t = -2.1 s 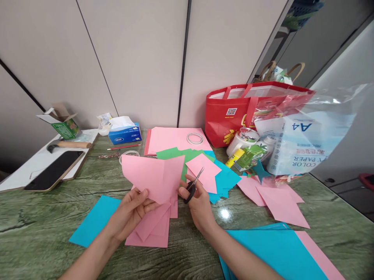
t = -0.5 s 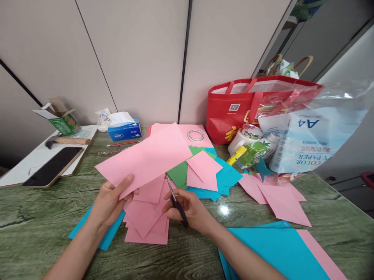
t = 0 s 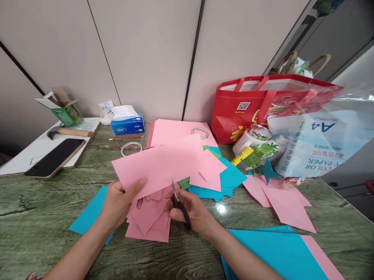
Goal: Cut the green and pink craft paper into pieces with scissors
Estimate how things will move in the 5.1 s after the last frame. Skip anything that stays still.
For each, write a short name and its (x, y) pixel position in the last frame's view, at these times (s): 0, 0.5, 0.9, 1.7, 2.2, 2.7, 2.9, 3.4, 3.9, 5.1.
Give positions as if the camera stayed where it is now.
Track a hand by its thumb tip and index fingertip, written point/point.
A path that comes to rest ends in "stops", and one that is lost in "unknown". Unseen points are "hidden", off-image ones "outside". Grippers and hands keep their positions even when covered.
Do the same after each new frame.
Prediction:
pink paper sheet: (159, 166) (159, 166) (159, 166) (159, 166) (159, 166) (162, 168) (161, 169) (162, 167) (162, 167) (163, 174)
left hand: (147, 182)/(145, 193) (147, 182)/(144, 193) (146, 183)/(144, 193) (146, 183)/(143, 194) (147, 183)/(144, 193) (149, 184)/(146, 196) (149, 184)/(146, 196) (149, 184)/(145, 196) (149, 183)/(145, 196) (154, 186)/(148, 203)

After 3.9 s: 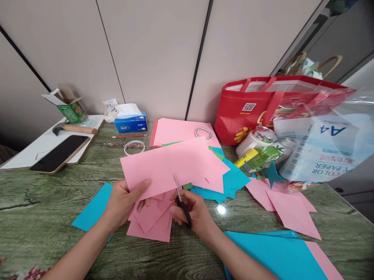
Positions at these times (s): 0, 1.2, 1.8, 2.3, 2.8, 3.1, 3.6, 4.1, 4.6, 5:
black-handled scissors: (181, 202) (181, 201) (181, 202) (181, 203) (180, 202) (180, 208) (200, 182) (217, 175) (203, 185) (181, 204)
pink paper sheet: (165, 166) (166, 173) (159, 173) (154, 176) (157, 175) (147, 172) (159, 197) (169, 181) (160, 169) (160, 167)
left hand: (152, 182)/(148, 195) (156, 185)/(151, 202) (155, 185)/(155, 195) (154, 183)/(157, 187) (154, 183)/(156, 193) (149, 179)/(152, 180) (156, 199)/(158, 208) (151, 179)/(151, 186) (144, 173)/(145, 177) (146, 173)/(144, 175)
right hand: (168, 209)/(171, 203) (170, 208)/(172, 200) (169, 212)/(172, 202) (170, 210)/(170, 201) (169, 210)/(169, 202) (168, 220)/(170, 204) (191, 181)/(192, 175) (203, 174)/(209, 167) (194, 188)/(192, 174) (180, 215)/(167, 187)

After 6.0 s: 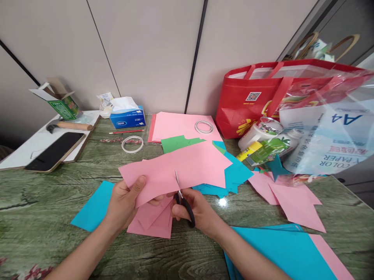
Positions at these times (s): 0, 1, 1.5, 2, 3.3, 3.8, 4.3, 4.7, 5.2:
black-handled scissors: (182, 199) (181, 199) (181, 199) (183, 200) (215, 199) (212, 198) (210, 194) (208, 192) (207, 189)
pink paper sheet: (167, 170) (167, 169) (167, 169) (170, 171) (203, 167) (200, 164) (200, 164) (198, 162) (194, 162)
left hand: (152, 179)/(153, 184) (151, 180)/(153, 185) (150, 179)/(152, 184) (153, 180)/(155, 183) (176, 175)/(182, 166) (174, 172)/(180, 165) (175, 169)/(180, 166) stops
right hand: (171, 209)/(172, 206) (170, 206)/(170, 202) (170, 206)/(171, 202) (170, 210)/(171, 202) (196, 210)/(195, 190) (194, 203)/(197, 197) (192, 197)/(197, 198) (191, 193)/(196, 196) (190, 189)/(192, 187)

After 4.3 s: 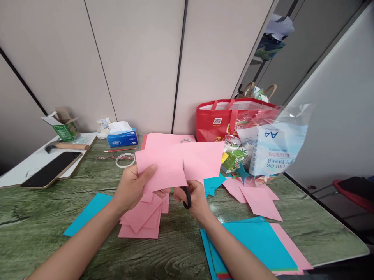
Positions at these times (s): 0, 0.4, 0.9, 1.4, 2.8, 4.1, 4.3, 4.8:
black-handled scissors: (185, 187) (185, 187) (185, 186) (190, 181) (194, 181) (199, 179) (203, 181) (199, 178)
pink paper sheet: (176, 165) (176, 164) (174, 165) (149, 165) (174, 163) (165, 166) (171, 167) (169, 163)
left hand: (160, 168)/(164, 168) (160, 167)/(163, 167) (161, 167)/(163, 168) (151, 162)/(148, 170) (165, 172)/(165, 181) (153, 171)/(153, 172) (157, 176)/(161, 172) (157, 172)/(158, 170)
right hand: (172, 189)/(177, 192) (172, 187)/(177, 192) (172, 186)/(175, 186) (178, 181)/(186, 174) (191, 172)/(195, 169) (188, 173)/(193, 168) (191, 172)/(198, 168) (192, 171)/(195, 172)

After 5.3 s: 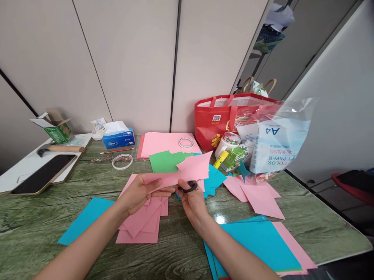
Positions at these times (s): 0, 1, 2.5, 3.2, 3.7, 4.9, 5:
black-handled scissors: (190, 186) (174, 197) (175, 194) stops
pink paper sheet: (174, 173) (162, 154) (166, 160) (154, 162) (156, 164) stops
left hand: (167, 181)/(172, 177) (148, 169)/(152, 161) (153, 174)/(160, 162) (154, 175)/(160, 164) (154, 176)/(162, 163) (156, 177)/(163, 167) (156, 177)/(162, 166)
right hand: (180, 180)/(187, 179) (163, 202)/(160, 189) (163, 198)/(163, 190) (162, 199)/(164, 190) (163, 198)/(163, 190) (163, 196)/(164, 190) (163, 195)/(164, 189)

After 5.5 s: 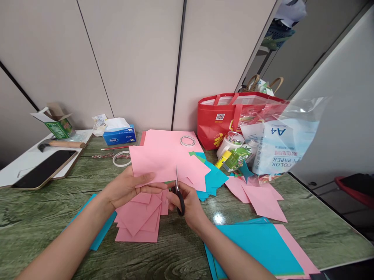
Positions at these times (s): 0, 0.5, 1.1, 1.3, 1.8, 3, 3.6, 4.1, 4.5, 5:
black-handled scissors: (178, 191) (178, 191) (178, 190) (178, 190) (179, 190) (195, 180) (202, 181) (193, 182) (184, 193) (187, 186)
pink paper sheet: (159, 163) (160, 164) (159, 164) (156, 163) (156, 163) (156, 165) (143, 206) stops
folded pink paper: hidden hidden hidden hidden hidden hidden (148, 184) (148, 169) (170, 187) (166, 188)
left hand: (157, 176)/(163, 164) (158, 178)/(164, 168) (159, 177)/(164, 167) (158, 177)/(164, 167) (159, 177)/(163, 166) (160, 177)/(163, 171) (156, 192)/(147, 166) (155, 176)/(146, 147) (171, 212)/(172, 159) (165, 203)/(166, 158)
right hand: (166, 193)/(166, 189) (165, 194)/(167, 188) (166, 192)/(165, 188) (166, 192)/(165, 188) (167, 191)/(167, 189) (188, 172)/(187, 178) (194, 173)/(201, 172) (187, 174)/(188, 177) (171, 189)/(174, 190) (173, 189)/(175, 180)

